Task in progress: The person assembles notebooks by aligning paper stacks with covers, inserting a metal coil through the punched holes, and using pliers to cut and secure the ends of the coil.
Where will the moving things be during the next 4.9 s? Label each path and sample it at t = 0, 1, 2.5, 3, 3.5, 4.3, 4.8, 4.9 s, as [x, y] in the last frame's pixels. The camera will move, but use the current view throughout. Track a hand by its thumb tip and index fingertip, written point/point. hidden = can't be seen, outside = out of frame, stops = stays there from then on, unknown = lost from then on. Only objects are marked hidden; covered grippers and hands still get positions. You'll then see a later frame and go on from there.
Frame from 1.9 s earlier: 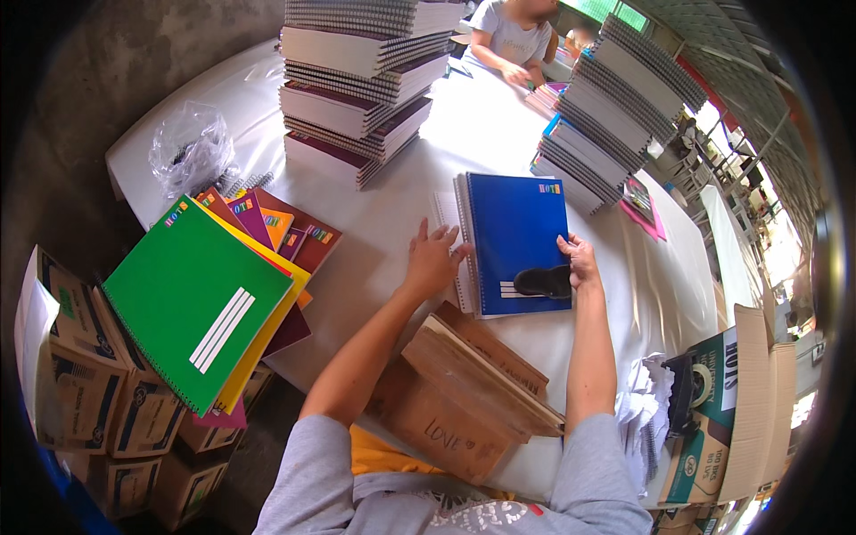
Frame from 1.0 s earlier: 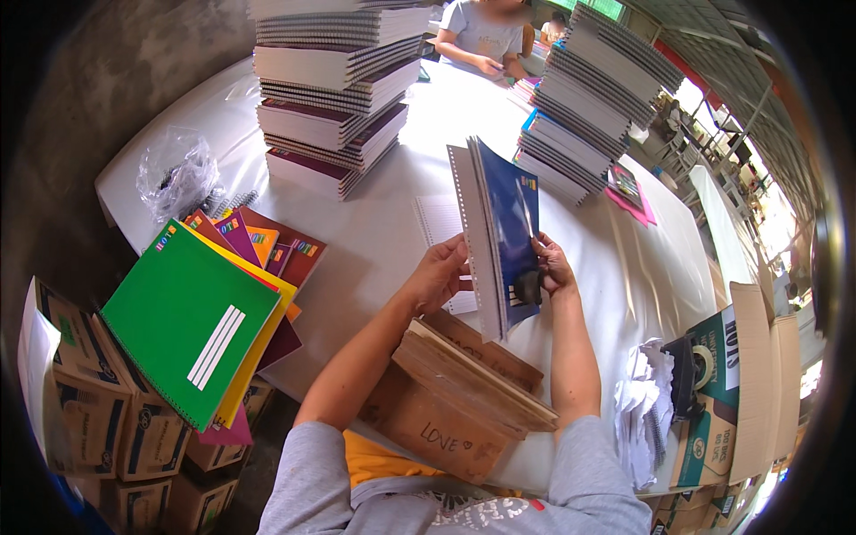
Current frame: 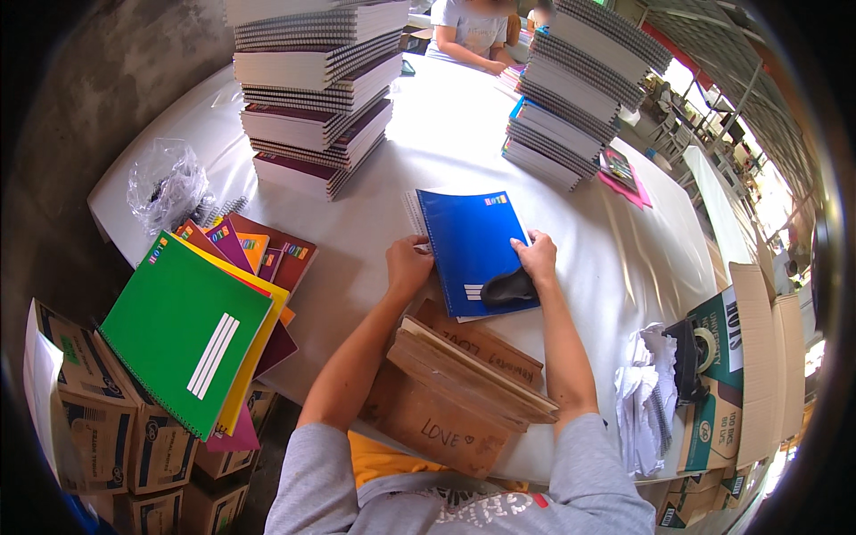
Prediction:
dark blue notebook: [477, 250] [481, 223] [438, 402] [507, 375] [524, 345] [520, 260] [521, 334] [516, 340]
black rubber pad: [510, 288] [501, 271] stops
brown wooden stand: [455, 388] [455, 388] [455, 388] [455, 388] [455, 388] [455, 388] [474, 387] [466, 390]
left hand: [434, 251]/[428, 241] [419, 248]/[415, 232] [353, 375]/[341, 349] [445, 384]/[437, 367] [407, 381]/[407, 340] [401, 327]/[397, 287] [408, 362]/[390, 297] [425, 363]/[398, 291]
right hand: [516, 240]/[527, 230] [519, 213]/[524, 199] [492, 436]/[522, 408] [547, 397]/[574, 369] [572, 398]/[591, 374] [591, 329]/[611, 307] [547, 380]/[583, 330] [535, 392]/[573, 344]

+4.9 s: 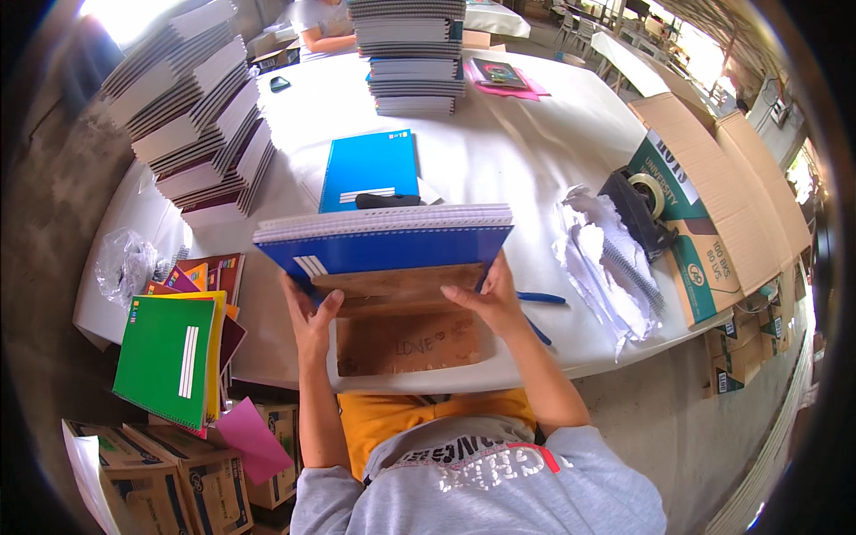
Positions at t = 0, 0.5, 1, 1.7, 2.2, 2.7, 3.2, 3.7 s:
dark blue notebook: [385, 245] [385, 246] [355, 252] [367, 254] [366, 252] [361, 278] [362, 271] [361, 271]
black rubber pad: [388, 201] [388, 201] [388, 201] [388, 201] [388, 201] [388, 201] [390, 209] [535, 217]
brown wooden stand: [405, 318] [385, 321] stops
metal spiral coil: hidden hidden [626, 252] [533, 229] [528, 241] [552, 285] [532, 283] [544, 272]
left hand: [335, 300]/[299, 255] [317, 292]/[228, 283] [493, 239]/[459, 237] [489, 253]/[466, 242] [504, 253]/[464, 223] [470, 293]/[426, 283] [477, 282]/[432, 270] [486, 275]/[426, 266]
right hand: [444, 288]/[466, 232] [617, 218]/[614, 210] [637, 220]/[625, 194] [522, 235]/[508, 216] [518, 247]/[502, 233] [488, 224]/[455, 208] [403, 224]/[399, 192] [528, 223]/[527, 211]

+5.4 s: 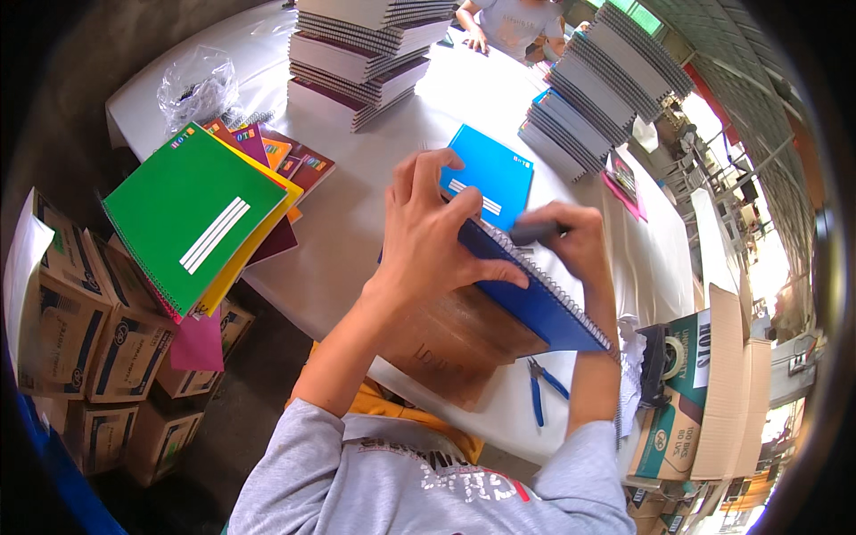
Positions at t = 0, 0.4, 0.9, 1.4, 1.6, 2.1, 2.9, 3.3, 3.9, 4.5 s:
dark blue notebook: [502, 274] [508, 274] [496, 278] [482, 274] [497, 254] [430, 264] [440, 265] [311, 129] [185, 215] [211, 214]
light blue notebook: [490, 174] [490, 174] [490, 174] [490, 174] [490, 174] [490, 174] [490, 174] [490, 174] [490, 174] [466, 201]
black rubber pad: [535, 231] [501, 203] [453, 184] [501, 201] [501, 201] [501, 201] [501, 201] [501, 201] [501, 201] [565, 253]
blue-handled pliers: [542, 383] [542, 383] [542, 383] [542, 383] [540, 380] [571, 401] [483, 438] [545, 384] stops
metal spiral coil: [555, 290] [529, 266] [508, 262] [511, 262] [537, 221] [519, 322] [517, 321] [184, 128] [125, 263] [153, 258]
left hand: [515, 275]/[469, 215] [492, 253]/[434, 166] [479, 255]/[410, 174] [441, 204]/[436, 192] [438, 151]/[424, 141] [452, 363]/[487, 352] [460, 374]/[481, 369] [166, 252]/[156, 260] [152, 287]/[124, 297] [388, 144]/[354, 129]
right hand: [549, 227]/[539, 221] [508, 204]/[491, 191] [458, 193]/[443, 175] [536, 300]/[562, 261] [522, 380]/[554, 359] [550, 401]/[571, 379] [484, 443]/[479, 406] [540, 387]/[553, 367] [549, 219]/[557, 187] [569, 277]/[579, 234]

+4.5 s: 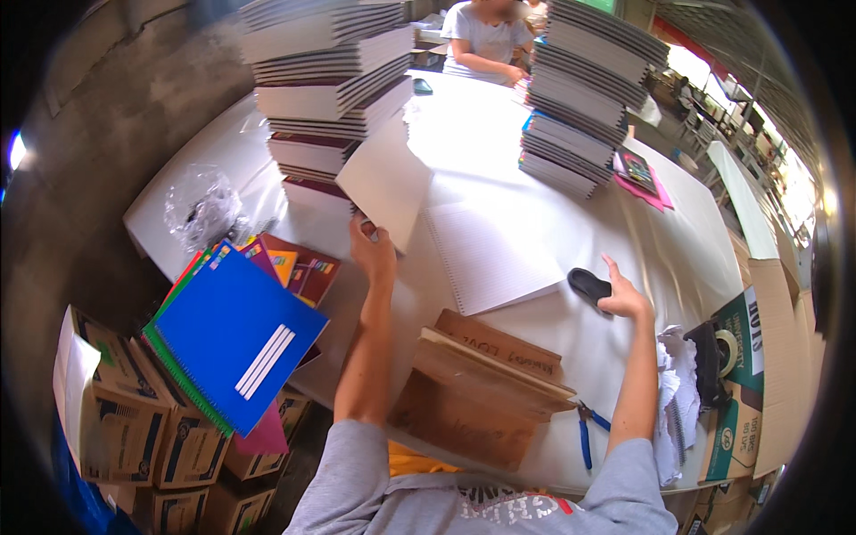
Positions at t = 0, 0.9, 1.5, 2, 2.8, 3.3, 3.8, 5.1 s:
light blue notebook: [484, 254] [498, 241] [497, 248] [499, 238] [588, 326] [525, 388] [529, 365] [544, 321]
black rubber pad: [590, 286] [604, 296] stops
left hand: [390, 224]/[354, 217] [485, 284]/[491, 266] [461, 266]/[446, 242] [461, 248]/[443, 231] [460, 362]/[442, 319] [469, 387]/[451, 355] [436, 385]/[433, 356] [430, 337]/[433, 322]
right hand: [603, 303]/[604, 254] [541, 224]/[551, 224] [517, 239]/[524, 230] [522, 222]/[526, 217] [606, 403]/[631, 369] [563, 416]/[602, 373] [570, 406]/[592, 383] [573, 372]/[605, 329]

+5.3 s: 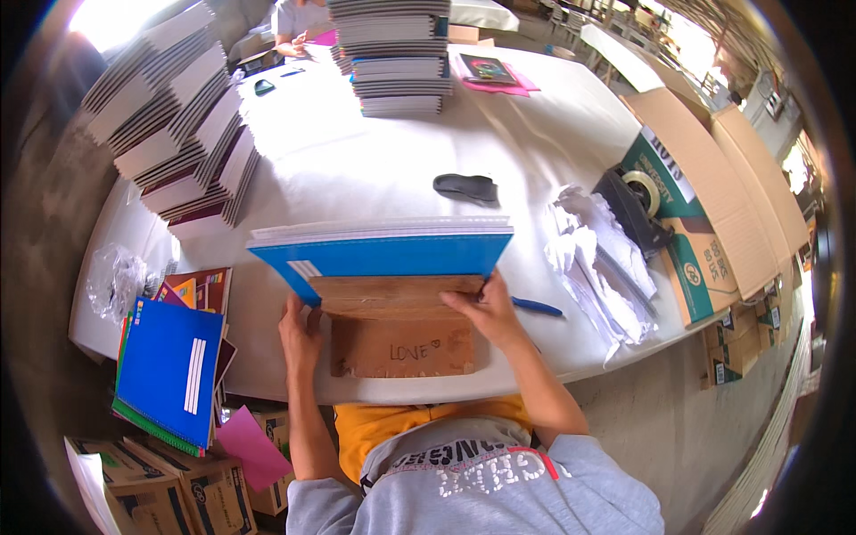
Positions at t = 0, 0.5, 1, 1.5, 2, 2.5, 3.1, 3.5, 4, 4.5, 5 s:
light blue notebook: [384, 251] [348, 249] [377, 251] [378, 249] [379, 249] [373, 254] [349, 275] [359, 274] [348, 270] [333, 273] [372, 269]
black rubber pad: [465, 189] [465, 189] [465, 189] [465, 189] [465, 189] [465, 189] [461, 183] [532, 278] [483, 240] [494, 221] [491, 253]
brown wooden stand: [401, 324] [361, 346] stops
metal spiral coil: hidden [617, 270] [594, 252] [539, 216] [537, 227] [540, 235] [552, 313] [562, 326] [541, 291] [530, 288] [511, 277]
left hand: [319, 312]/[308, 291] [507, 252]/[447, 181] [502, 247]/[468, 230] [498, 245]/[473, 235] [506, 245]/[500, 206] [486, 253]/[432, 243] [479, 309]/[429, 288] [485, 298]/[434, 289] [485, 294]/[439, 260] [485, 284]/[415, 197] [421, 274]/[350, 244]
right hand: [441, 300]/[457, 251] [601, 254]/[601, 236] [648, 203]/[631, 168] [541, 224]/[530, 208] [529, 238]/[520, 223] [527, 242]/[520, 222] [484, 189]/[474, 175] [506, 287]/[502, 280] [497, 235]/[487, 233] [494, 229]/[483, 213] [476, 238]/[469, 234]

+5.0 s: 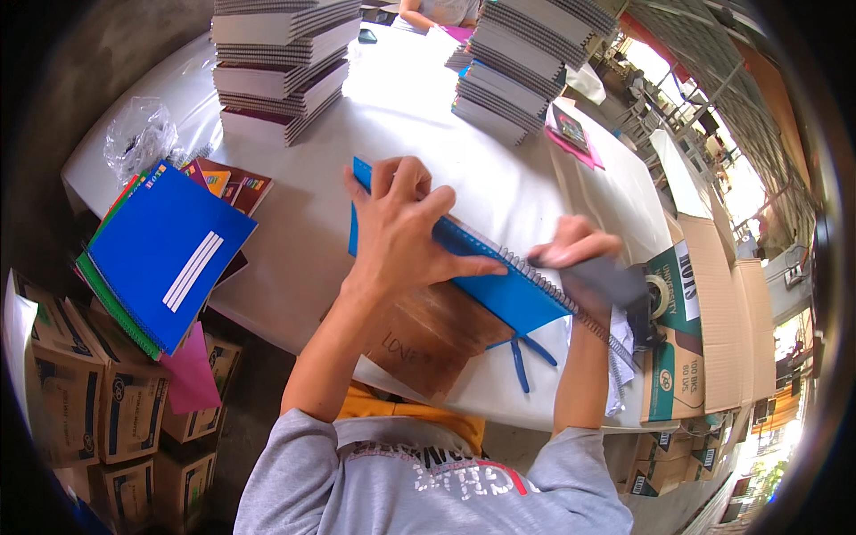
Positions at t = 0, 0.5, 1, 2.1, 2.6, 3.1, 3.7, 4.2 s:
light blue notebook: [455, 247] [457, 249] [477, 264] [450, 256] [459, 252] [472, 204] [418, 259] [413, 215]
black rubber pad: [599, 281] [507, 233] [480, 182] [404, 143] [502, 210] [517, 238] stops
blue-handled pliers: [527, 354] [527, 354] [527, 354] [527, 354] [527, 354] [532, 345] [494, 401] [513, 378]
metal spiral coil: [572, 308] [534, 276] [522, 266] [470, 247] [482, 234] [516, 229] [490, 288] [395, 223]
left hand: [492, 273]/[442, 215] [480, 262]/[429, 205] [468, 248]/[417, 195] [416, 241]/[367, 160] [383, 150]/[383, 159] [436, 300]/[432, 273] [439, 345]/[458, 331] [368, 286]/[341, 268]
right hand: [555, 264]/[556, 258] [502, 223]/[498, 216] [491, 202]/[482, 187] [412, 161]/[402, 146] [497, 239]/[511, 213] [518, 358]/[531, 336] [463, 398]/[469, 370] [468, 380]/[494, 345]

